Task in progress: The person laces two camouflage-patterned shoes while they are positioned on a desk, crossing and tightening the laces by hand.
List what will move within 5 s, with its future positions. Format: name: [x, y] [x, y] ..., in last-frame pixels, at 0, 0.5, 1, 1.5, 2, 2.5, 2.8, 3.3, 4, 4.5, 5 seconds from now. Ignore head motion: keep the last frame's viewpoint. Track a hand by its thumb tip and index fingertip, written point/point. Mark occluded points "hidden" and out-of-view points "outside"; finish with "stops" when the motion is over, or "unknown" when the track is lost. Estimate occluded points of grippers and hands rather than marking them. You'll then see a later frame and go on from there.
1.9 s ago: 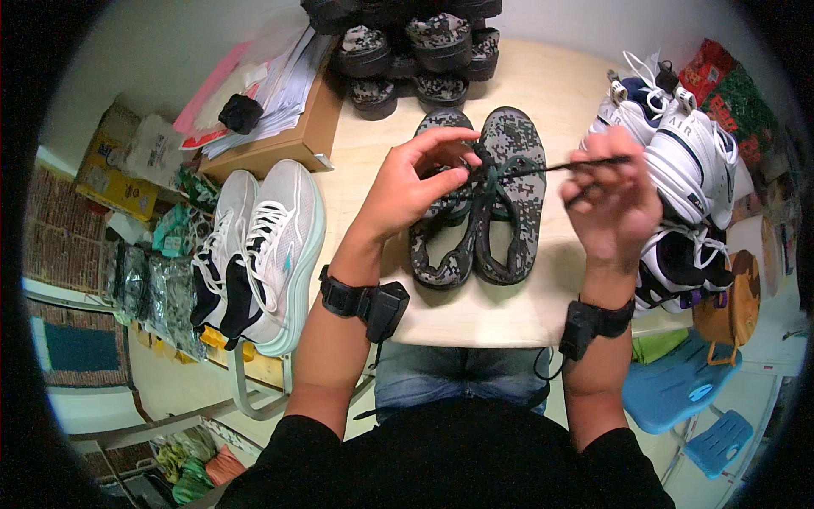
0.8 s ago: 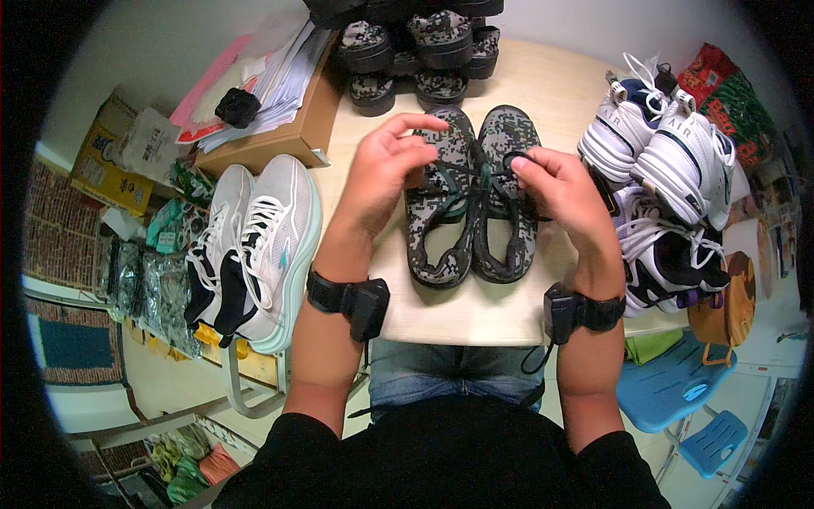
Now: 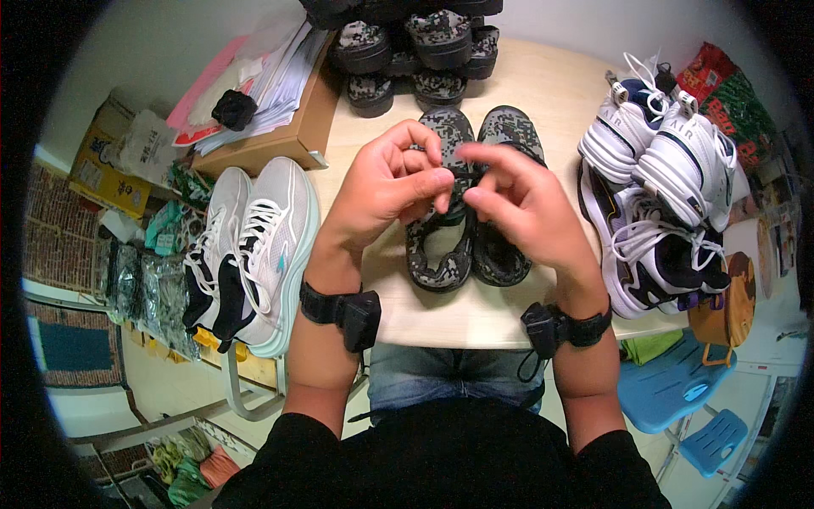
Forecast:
camouflage shoe: [441, 204] [441, 204] [441, 204] [441, 198] [451, 199] [449, 199] [450, 199] [452, 197] [432, 190] [417, 170] [417, 170]
camouflage shoe: [506, 199] [506, 199] [506, 199] [506, 199] [506, 199] [506, 199] [506, 199] [506, 199] [502, 203] [484, 204] [484, 204]
black shoelace: [464, 185] [485, 163] [465, 190] [469, 180] [444, 182] [438, 187] [441, 182] [404, 162] [422, 167] [489, 191] [481, 196]
left hand: [447, 165]/[435, 152] [427, 155]/[417, 143] [464, 175]/[444, 161] [415, 198]/[415, 174] [426, 190]/[434, 166] [427, 183]/[427, 192] [435, 167]/[427, 189] [263, 134]/[284, 132] [250, 142]/[272, 132] [495, 201]/[500, 170] [486, 207]/[483, 193]
right hand: [472, 190]/[463, 178] [548, 153]/[546, 157] [472, 192]/[471, 178] [480, 177]/[471, 160] [459, 185]/[462, 177] [449, 186]/[452, 177] [454, 188]/[456, 177] [516, 159]/[508, 142] [507, 177]/[508, 194] [503, 189]/[499, 203] [491, 208]/[489, 220]

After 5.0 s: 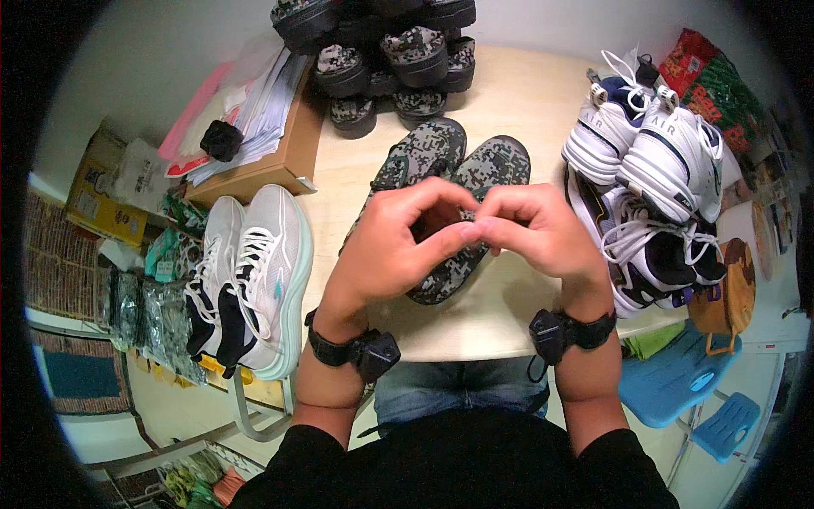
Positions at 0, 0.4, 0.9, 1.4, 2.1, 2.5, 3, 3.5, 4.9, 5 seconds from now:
black shoelace: [467, 214] [468, 207] [454, 195] [460, 201] [462, 200] [464, 200] [469, 201] [472, 199] [486, 200] [500, 215]
left hand: [472, 224]/[469, 210] [461, 213]/[460, 198] [442, 192]/[449, 183] [448, 204]/[449, 191] [448, 199]/[453, 191] [453, 202]/[456, 192] [454, 203]/[459, 194] [454, 199]/[455, 191] [400, 172]/[402, 149] [362, 167]/[367, 144]
right hand: [477, 225]/[476, 236] [479, 206]/[474, 219] [496, 206]/[481, 185] [495, 210]/[493, 195] stops

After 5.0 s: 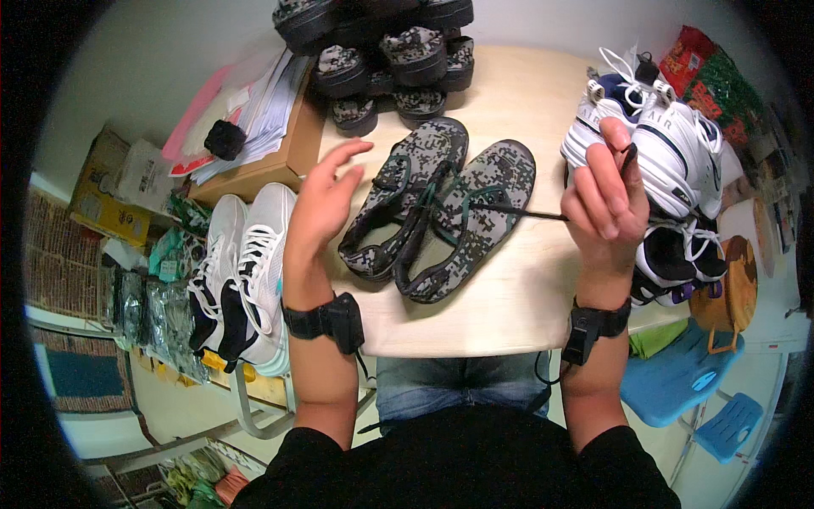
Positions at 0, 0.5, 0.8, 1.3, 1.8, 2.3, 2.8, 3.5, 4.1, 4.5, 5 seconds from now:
camouflage shoe: [403, 196] [438, 221] stops
camouflage shoe: [469, 220] [506, 228] stops
black shoelace: [496, 207] [468, 213] [471, 209] [456, 211] [469, 207] [470, 209] [480, 189] [471, 199] [468, 189] [469, 185] [467, 194]
left hand: [363, 164]/[367, 141] [420, 218]/[410, 210] [409, 192]/[404, 187] [406, 194]/[410, 186] [444, 205]/[445, 201] [458, 214]/[457, 207] [456, 184]/[460, 174] [461, 189]/[458, 180] [457, 193]/[458, 183] [457, 188]/[464, 187] [458, 187]/[453, 184]
right hand: [635, 157]/[630, 150] [509, 170]/[502, 156] [509, 171]/[501, 168] [524, 156]/[506, 149] [501, 187]/[487, 172] [486, 211]/[476, 192] [499, 182]/[487, 159] [476, 184]/[475, 182] [481, 178]/[479, 174] [485, 180]/[476, 165] [475, 189]/[470, 178]

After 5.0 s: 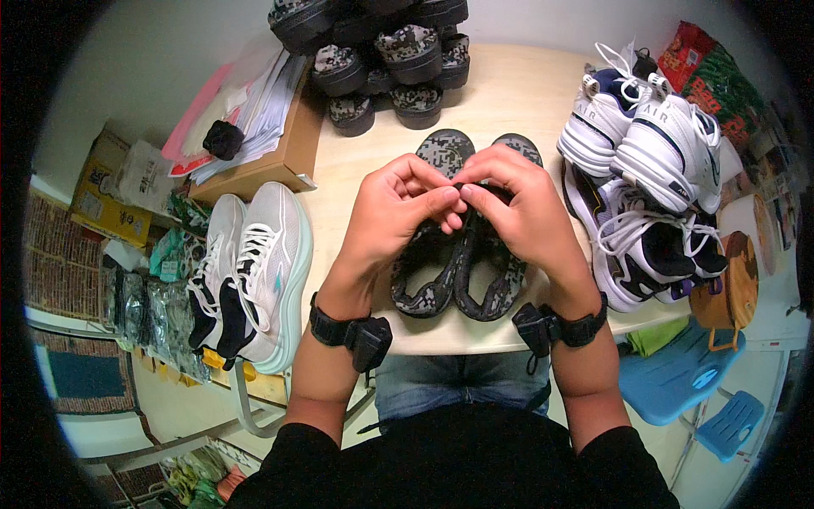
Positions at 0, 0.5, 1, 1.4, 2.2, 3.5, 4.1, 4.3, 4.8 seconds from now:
black shoelace: [460, 191] [459, 196] [464, 196] [460, 208] [467, 213] [470, 223] [462, 193] [460, 187] [461, 194]
left hand: [451, 184]/[447, 181] [443, 177]/[443, 171] [346, 145]/[347, 130] [384, 161]/[389, 155] [441, 197]/[442, 189] [436, 190]/[430, 190] [459, 196]/[448, 188] [457, 194]/[449, 192] [453, 189]/[457, 203]
right hand: [468, 187]/[463, 175] [473, 191]/[450, 181] [563, 138]/[546, 146] [495, 176]/[499, 180] [491, 211]/[505, 219] [521, 248]/[503, 252] [473, 190]/[466, 179] [472, 202]/[465, 183] [471, 195]/[472, 190]

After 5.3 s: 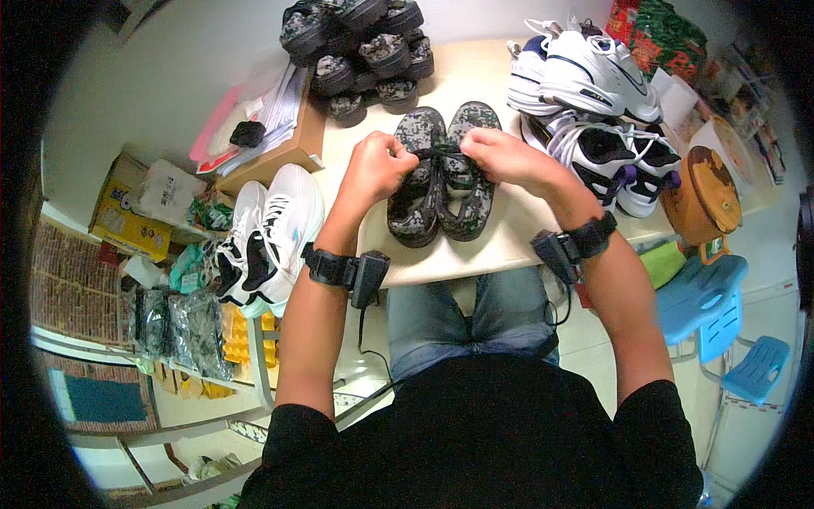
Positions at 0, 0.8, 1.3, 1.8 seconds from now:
camouflage shoe: [416, 177] [413, 182] [371, 83] outside
camouflage shoe: [469, 172] [465, 166] [400, 141] outside
black shoelace: [440, 151] [402, 154] [378, 89] outside
left hand: [409, 156]/[398, 156] [399, 161]/[391, 149] [328, 128]/[303, 97] [240, 27]/[229, 20]
right hand: [461, 143]/[464, 157] [426, 149]/[433, 145] [412, 70]/[389, 61] outside

